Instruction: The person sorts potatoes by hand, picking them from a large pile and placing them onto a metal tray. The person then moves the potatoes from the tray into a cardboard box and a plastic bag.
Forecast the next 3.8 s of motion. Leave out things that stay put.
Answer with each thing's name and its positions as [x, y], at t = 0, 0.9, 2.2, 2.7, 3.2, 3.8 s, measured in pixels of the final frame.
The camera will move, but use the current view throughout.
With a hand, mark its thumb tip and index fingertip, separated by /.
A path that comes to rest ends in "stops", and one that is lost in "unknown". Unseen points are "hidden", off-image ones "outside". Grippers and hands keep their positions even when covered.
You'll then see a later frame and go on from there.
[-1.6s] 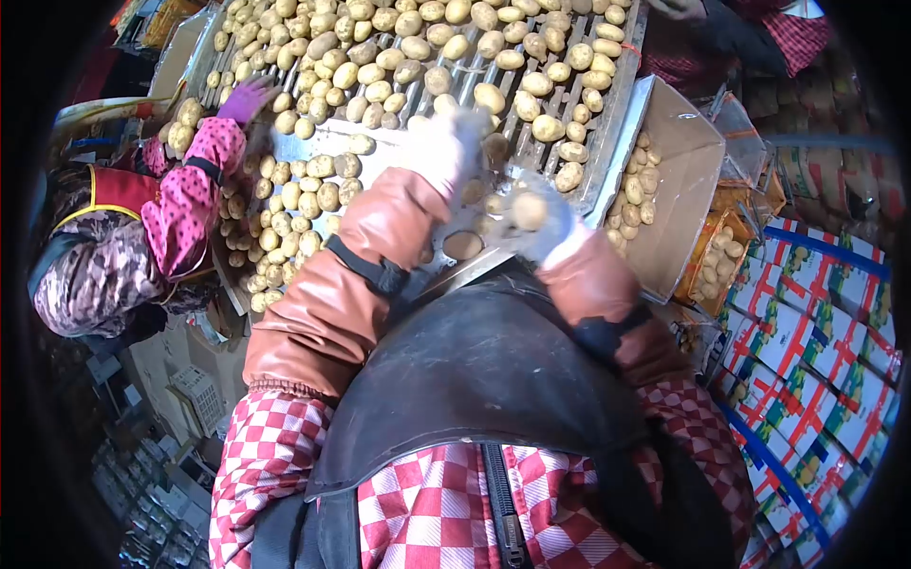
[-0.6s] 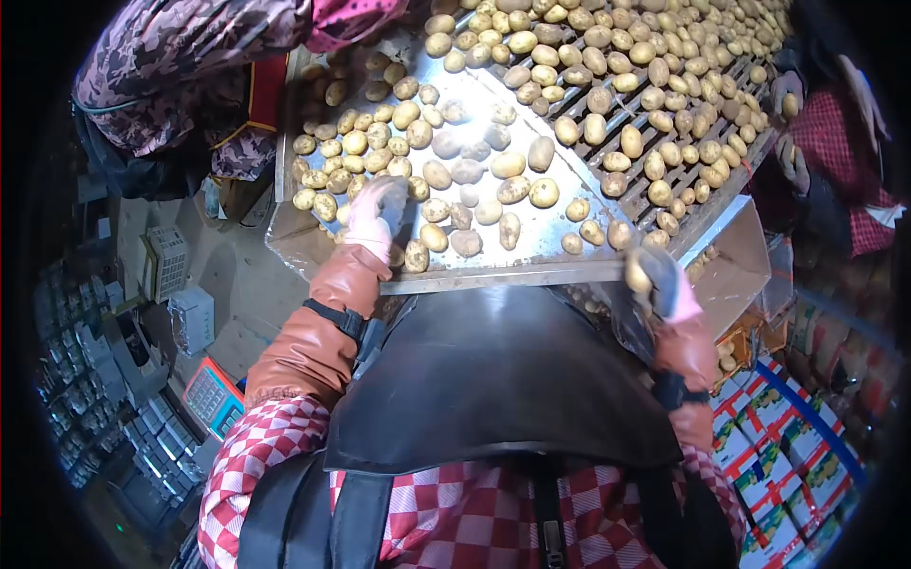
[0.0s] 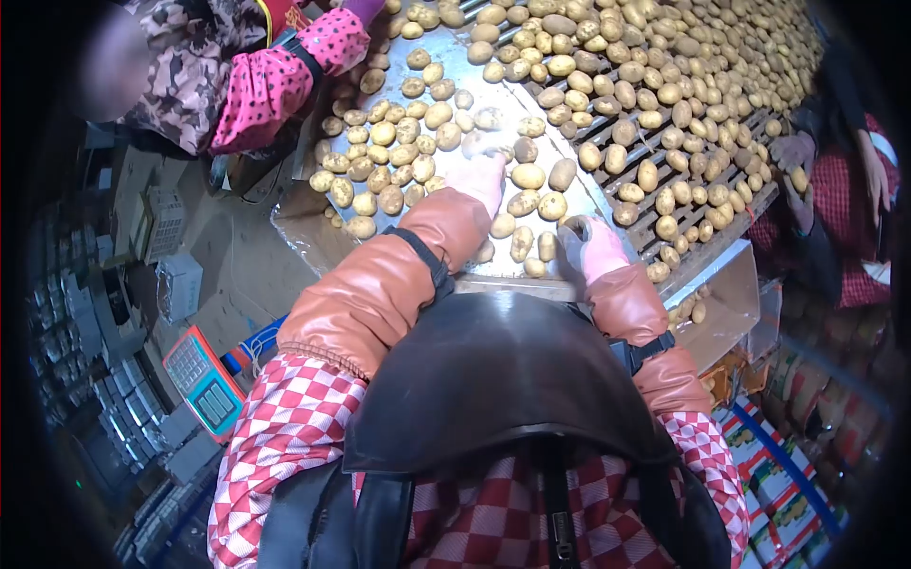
small yellow potato: [576, 228] [549, 181] hidden hidden hidden hidden
left hand: [500, 181]/[501, 165] [459, 144]/[439, 114] [443, 196]/[443, 168] [424, 217]/[425, 194] [431, 245]/[436, 223] [435, 234]/[441, 214]
right hand: [566, 234]/[574, 227] [550, 163]/[539, 183] [713, 286]/[715, 287] [565, 210]/[582, 184] [582, 195]/[584, 181] [577, 200]/[581, 177]

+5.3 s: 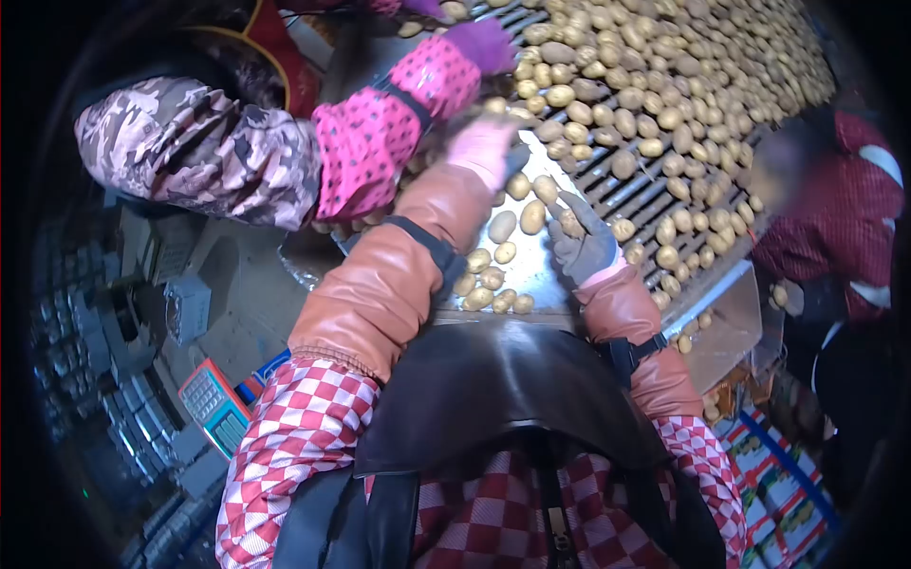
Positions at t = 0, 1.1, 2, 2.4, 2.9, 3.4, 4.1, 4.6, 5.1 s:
oval tan potato: [571, 223] [828, 426] hidden hidden hidden hidden hidden hidden hidden
left hand: [532, 157]/[524, 133] [476, 227]/[476, 199] [514, 230]/[522, 189] [447, 244]/[445, 211] [477, 251]/[488, 216] [475, 254]/[484, 220] [471, 257]/[478, 222] [447, 269]/[448, 233] [395, 224]/[388, 208]
right hand: [589, 206]/[567, 193] [833, 417]/[840, 427] [666, 254]/[664, 234] [647, 245]/[651, 223] [744, 191]/[741, 177] [869, 179]/[868, 164] [620, 203]/[603, 191] [611, 238]/[599, 227] [548, 192]/[546, 180]

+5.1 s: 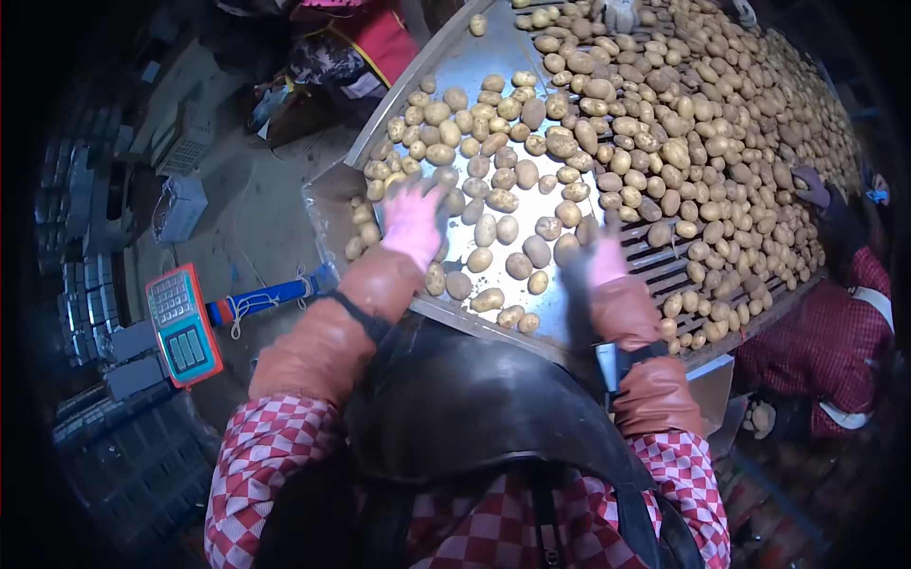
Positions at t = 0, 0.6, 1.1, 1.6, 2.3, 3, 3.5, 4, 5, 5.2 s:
brown potato: hidden [538, 111] [526, 124] [633, 247] [621, 315] [654, 444] hidden hidden hidden hidden
large oval yellow potato: hidden hidden hidden hidden [629, 281] [672, 413] [672, 413] hidden hidden hidden
left hand: [445, 204]/[444, 187] [473, 185]/[475, 167] [544, 132]/[538, 118] [601, 157]/[602, 138] [647, 235]/[647, 250] [522, 223]/[541, 187] [524, 220]/[538, 184] [522, 246]/[521, 218] [453, 235]/[457, 226] [447, 169]/[450, 168]
right hand: [591, 232]/[590, 221] [615, 251]/[613, 237] [618, 240]/[607, 231] [616, 251]/[634, 235] [648, 299]/[634, 265] [659, 446]/[662, 437] [665, 476]/[675, 474] [673, 281]/[674, 260] [592, 217]/[603, 195] [532, 264]/[538, 229]

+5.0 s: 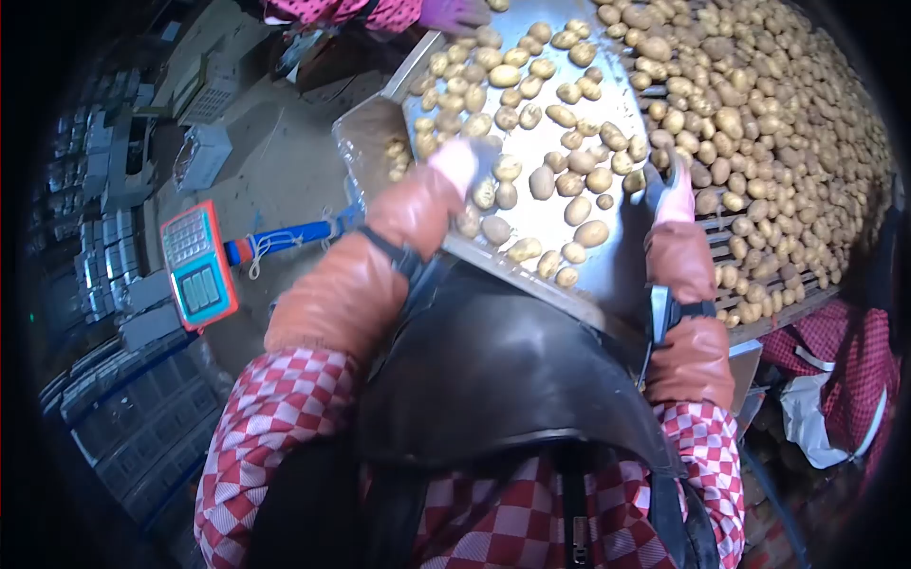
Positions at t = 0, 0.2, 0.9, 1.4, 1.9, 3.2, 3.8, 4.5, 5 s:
left hand: [495, 175]/[499, 166] [494, 104]/[496, 105] [474, 158]/[478, 147] [504, 231]/[516, 216] [567, 191]/[585, 163] [533, 198]/[546, 173] [572, 229]/[588, 238] [562, 216]/[560, 220] [540, 217]/[554, 171]
right hand: [641, 172]/[653, 151] [576, 213]/[585, 177] [626, 270]/[646, 251] [570, 255]/[590, 236] [567, 261]/[564, 242] [749, 162]/[769, 162] [672, 181]/[672, 164] [677, 234]/[703, 228] [646, 228]/[665, 209]

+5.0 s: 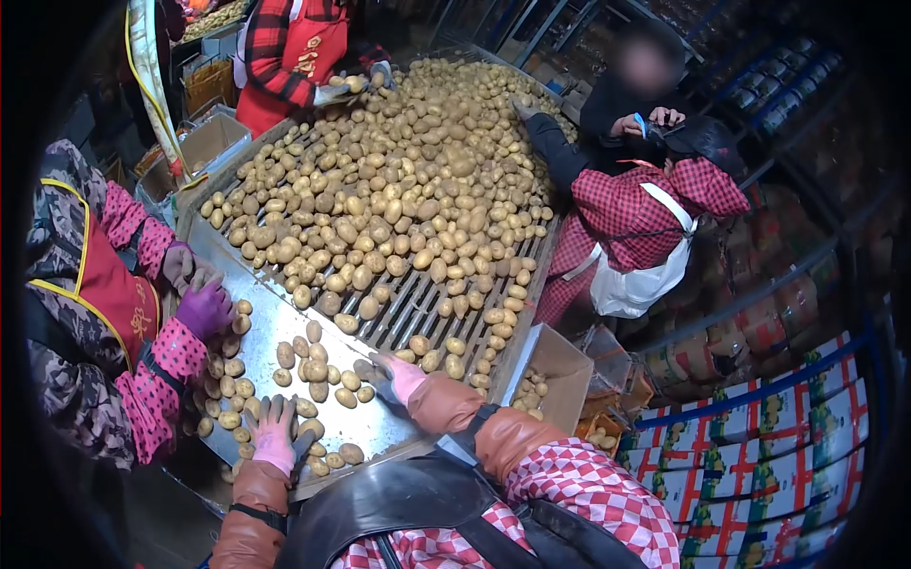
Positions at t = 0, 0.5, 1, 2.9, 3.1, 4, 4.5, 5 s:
left hand: [316, 438]/[297, 404] [313, 439]/[299, 404] [321, 453]/[307, 426] [347, 407]/[331, 389] [361, 404]/[351, 383] [386, 397]/[376, 386] [373, 402]/[368, 384] [381, 405]/[385, 386]
right hand: [376, 379]/[377, 355] [428, 357]/[446, 335] [375, 384]/[365, 387] [377, 403]/[358, 382] [360, 405]/[349, 393] [354, 384]/[357, 392] [357, 377]/[355, 388] [380, 393]/[380, 403]

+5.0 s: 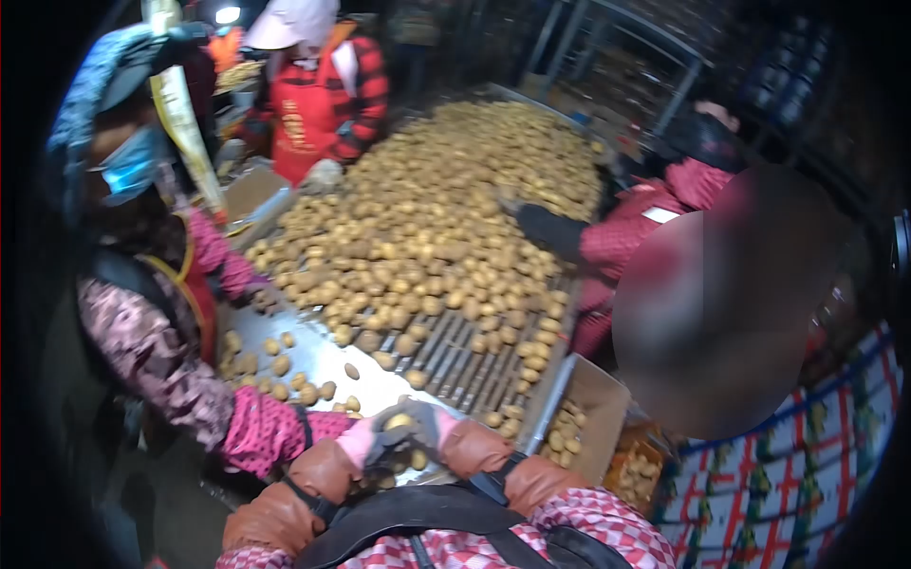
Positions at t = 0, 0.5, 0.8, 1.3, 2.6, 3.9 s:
left hand: [408, 437]/[414, 420] [376, 391]/[376, 407] [373, 397]/[362, 378] [335, 455]/[320, 424] [339, 465]/[325, 438] [319, 439]/[300, 410]
right hand: [412, 426]/[412, 435] [498, 467]/[497, 470] [513, 472]/[511, 473] [475, 455]/[468, 448] [434, 452]/[424, 442] [443, 443]/[442, 438]

